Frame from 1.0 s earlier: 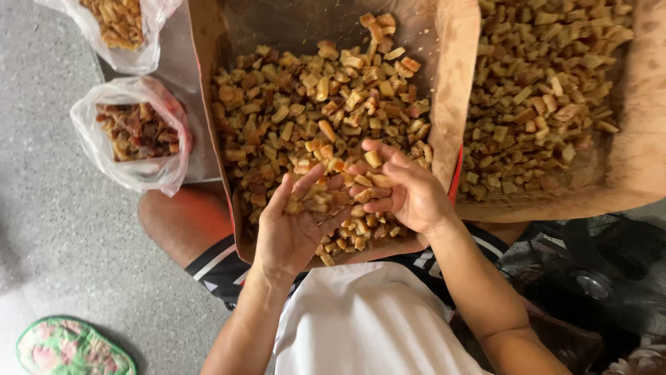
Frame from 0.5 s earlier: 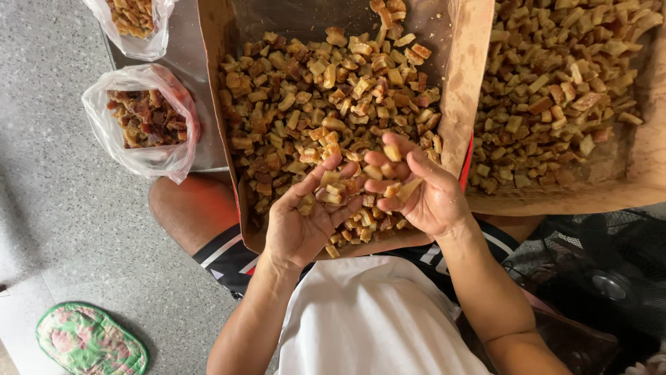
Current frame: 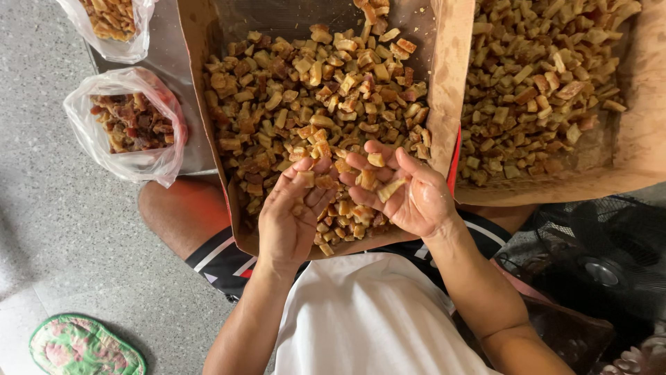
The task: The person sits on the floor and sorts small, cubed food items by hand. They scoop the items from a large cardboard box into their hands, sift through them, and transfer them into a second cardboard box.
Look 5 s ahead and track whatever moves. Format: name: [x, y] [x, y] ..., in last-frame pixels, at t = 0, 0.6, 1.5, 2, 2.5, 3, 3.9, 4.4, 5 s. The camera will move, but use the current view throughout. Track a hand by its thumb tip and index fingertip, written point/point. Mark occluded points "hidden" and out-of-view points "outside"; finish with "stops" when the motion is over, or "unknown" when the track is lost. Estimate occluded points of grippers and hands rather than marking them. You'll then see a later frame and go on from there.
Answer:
handful of golden food cubes: [359, 179] [364, 180] [362, 190] [379, 169] [403, 175] [400, 208] [441, 161] hidden hidden
left hand: [292, 176]/[308, 163] [285, 168]/[316, 150] [297, 190]/[356, 155] [339, 209]/[336, 189] [334, 230]/[328, 216] [323, 226]/[332, 211] [333, 193]/[326, 170] [297, 169]/[295, 159] [310, 191]/[298, 160]
right hand: [403, 148]/[367, 145] [403, 151]/[370, 147] [384, 161]/[359, 151] [401, 141]/[389, 142] [417, 146]/[403, 154] [390, 218]/[370, 202] [452, 147]/[439, 143] [358, 181]/[364, 131] [357, 178]/[354, 144]

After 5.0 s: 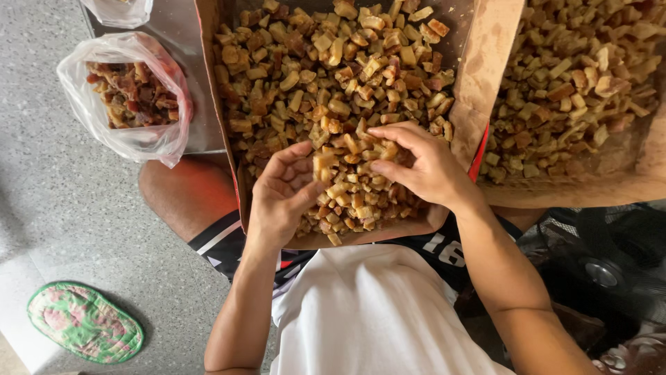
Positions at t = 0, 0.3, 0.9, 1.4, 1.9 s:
small bunch of golden food cubes: [338, 161] [340, 188] [341, 183] hidden hidden
left hand: [321, 183]/[309, 149] [346, 201]/[340, 176] [326, 190]/[323, 175] [339, 172]/[327, 146] [352, 174]/[338, 140]
right hand: [371, 172]/[370, 135] [359, 186]/[347, 164] [354, 193]/[340, 175] [442, 144]/[438, 140] [371, 194]/[390, 126]

